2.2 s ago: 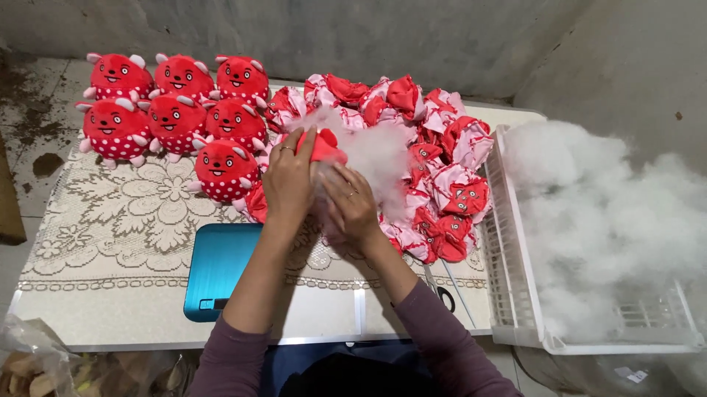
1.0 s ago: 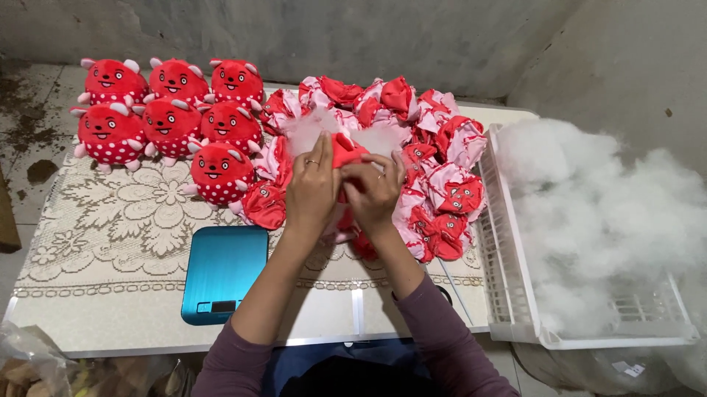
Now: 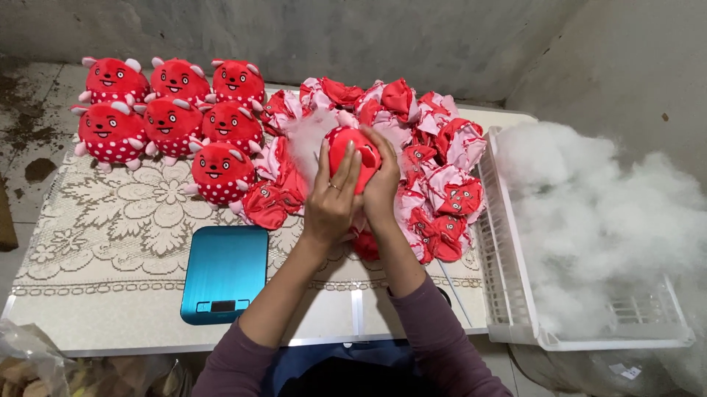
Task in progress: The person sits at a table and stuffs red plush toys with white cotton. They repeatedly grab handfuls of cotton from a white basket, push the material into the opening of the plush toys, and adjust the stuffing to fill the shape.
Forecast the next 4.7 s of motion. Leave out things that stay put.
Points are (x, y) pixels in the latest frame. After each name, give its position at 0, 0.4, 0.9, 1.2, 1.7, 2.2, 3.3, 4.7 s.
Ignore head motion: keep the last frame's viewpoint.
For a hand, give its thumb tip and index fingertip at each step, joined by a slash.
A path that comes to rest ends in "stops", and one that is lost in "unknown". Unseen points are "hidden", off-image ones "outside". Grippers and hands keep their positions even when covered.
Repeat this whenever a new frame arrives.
red polka-dot plush toy: (353, 158) (349, 152) (334, 161) (346, 170) (332, 169) (338, 168) (330, 181) (343, 177)
loose wad of white cotton: (326, 137) (326, 137) (326, 137) (326, 137) (326, 137) (326, 137) (351, 149) (352, 151)
left hand: (356, 183)/(359, 154) (351, 171)/(356, 143) (329, 156)/(336, 137) (345, 174)/(344, 143) (315, 175)/(316, 137) (329, 183)/(317, 140) (325, 186)/(329, 156) (343, 188)/(344, 143)
right hand: (354, 153)/(363, 130) (341, 159)/(357, 132) (330, 177)/(331, 157) (343, 170)/(351, 143) (329, 194)/(322, 180) (333, 184)/(339, 185) (356, 186)/(365, 144) (342, 185)/(339, 167)

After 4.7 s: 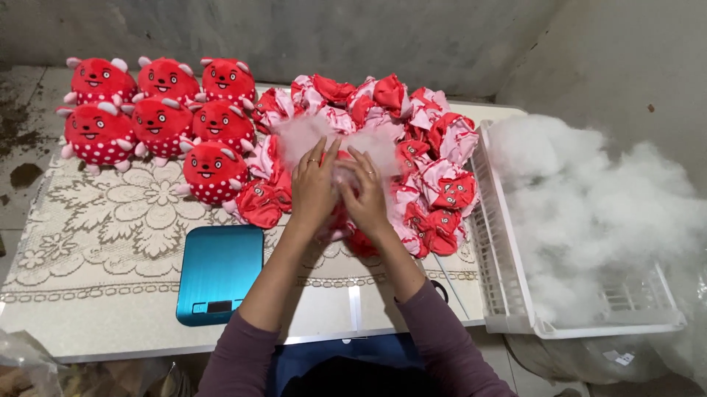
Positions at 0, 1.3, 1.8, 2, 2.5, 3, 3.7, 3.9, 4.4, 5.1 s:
red polka-dot plush toy: (338, 174) (322, 159) (355, 166) (355, 164) (334, 159) (337, 160) (330, 170) (324, 165) (332, 166) (321, 183)
left hand: (338, 186)/(338, 140) (318, 172)/(305, 123) (362, 184)/(341, 144) (350, 175)/(343, 137) (326, 172)/(304, 132) (328, 175)/(307, 132) (342, 177)/(325, 142) (319, 166)/(322, 147) (328, 190)/(330, 143) (306, 183)/(312, 137)
right hand: (338, 182)/(335, 164) (328, 181)/(320, 169) (359, 155)/(358, 148) (350, 157)/(365, 137) (338, 180)/(336, 180) (336, 179)/(341, 171) (343, 177)/(333, 154) (332, 176)/(326, 154) (328, 174)/(335, 153) (350, 195)/(353, 161)

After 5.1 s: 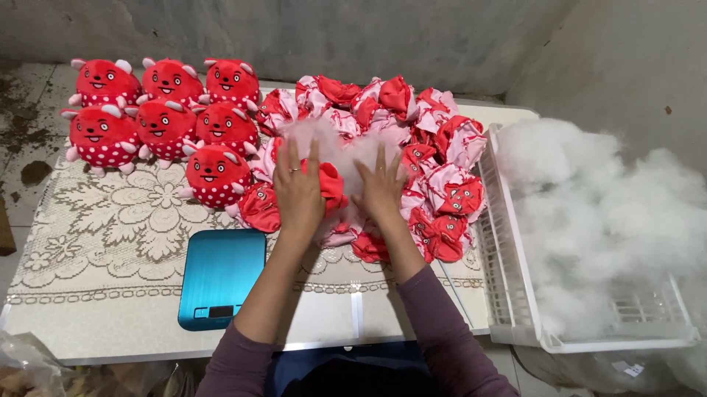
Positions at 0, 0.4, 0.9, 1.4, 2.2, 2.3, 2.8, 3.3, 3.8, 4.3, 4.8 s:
red polka-dot plush toy: (324, 187) (344, 195) (342, 194) (333, 187) (348, 166) (358, 169) (346, 175) (337, 162) (348, 170) (334, 165) (343, 167)
loose wad of white cotton: (348, 151) (346, 147) (371, 168) (373, 164) (336, 142) stops
left hand: (308, 187)/(314, 141) (355, 203)/(360, 148) (353, 194)/(356, 177) (337, 186)/(330, 149) (338, 184)/(342, 141) (345, 187)/(352, 150) (355, 189)/(327, 132) (324, 185)/(316, 132) (354, 185)/(325, 135) (317, 176)/(317, 142) (348, 189)/(345, 154)
right hand: (353, 198)/(356, 163) (357, 175)/(356, 165) (396, 161)/(397, 148) (408, 160)/(411, 147) (339, 176)/(362, 172) (354, 160)/(376, 143) (349, 171)/(353, 161) (342, 181)/(341, 177) (359, 177)/(362, 159) (341, 176)/(355, 146) (350, 168)/(349, 160)

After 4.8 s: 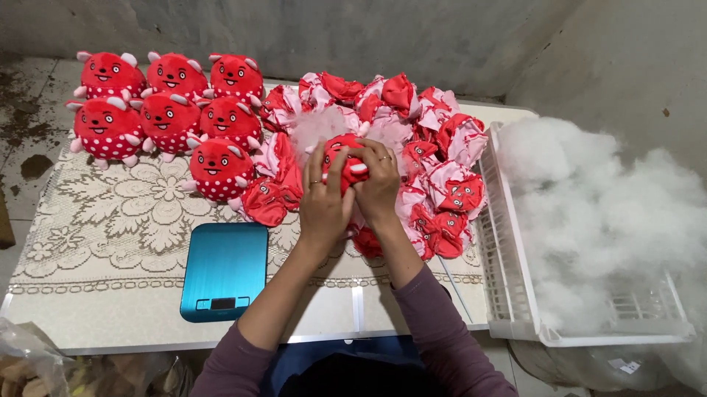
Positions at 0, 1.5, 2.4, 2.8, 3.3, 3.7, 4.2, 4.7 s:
left hand: (349, 184)/(347, 149) (327, 173)/(341, 140) (331, 177)/(344, 136) (337, 176)/(346, 136) (326, 173)/(336, 137) (349, 181)/(344, 143) (336, 172)/(321, 130) (337, 173)/(339, 137)
right hand: (351, 164)/(350, 155) (331, 175)/(332, 160) (350, 177)/(348, 143) (359, 186)/(354, 135) (343, 182)/(344, 142) (355, 167)/(350, 160) (343, 168)/(339, 138) (344, 163)/(344, 142)

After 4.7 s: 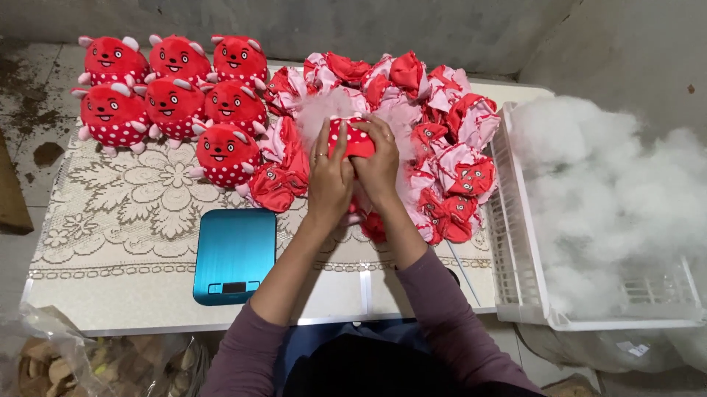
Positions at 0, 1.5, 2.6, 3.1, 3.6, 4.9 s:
red polka-dot plush toy: (351, 140) (345, 142) (353, 191) (351, 193) (348, 193) (350, 188)
loose wad of white cotton: (342, 110) (342, 110) (367, 141) (353, 135) (371, 149) (360, 133)
left hand: (345, 159)/(346, 122) (332, 139)/(334, 113) (354, 190)/(363, 129) (352, 191)/(368, 148) (348, 184)/(358, 162) (349, 171)/(367, 143)
right hand: (351, 149)/(351, 127) (338, 155)/(349, 147) (382, 151)/(376, 149) (365, 174)/(360, 166) (402, 155)/(386, 136) (366, 167)/(366, 144)

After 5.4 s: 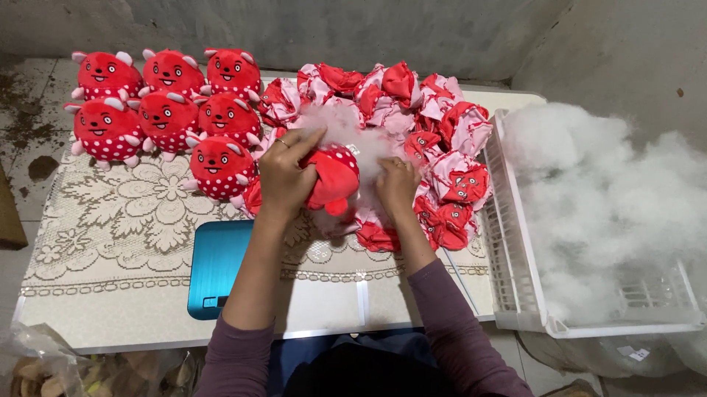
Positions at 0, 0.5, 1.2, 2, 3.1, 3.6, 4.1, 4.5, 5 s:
red polka-dot plush toy: (330, 180) (342, 184) (340, 159) (347, 143) (346, 144) (365, 156) (351, 156) (362, 153) (342, 152)
loose wad of white cotton: (359, 152) (363, 139) stops
left hand: (304, 164)/(323, 132) (322, 171)/(348, 129) (315, 171)/(328, 123) (324, 163)/(315, 109) (332, 165)/(313, 116) (361, 182)/(353, 136) (339, 159)/(343, 131) (369, 167)/(338, 128) (332, 156)/(330, 137)
right hand: (382, 177)/(378, 163) (355, 152)/(373, 98) (334, 174)/(335, 165) (340, 184)/(336, 177) (343, 173)/(340, 171) (359, 152)/(363, 144) (345, 171)/(345, 154) (361, 153)/(373, 133) (341, 168)/(346, 155)

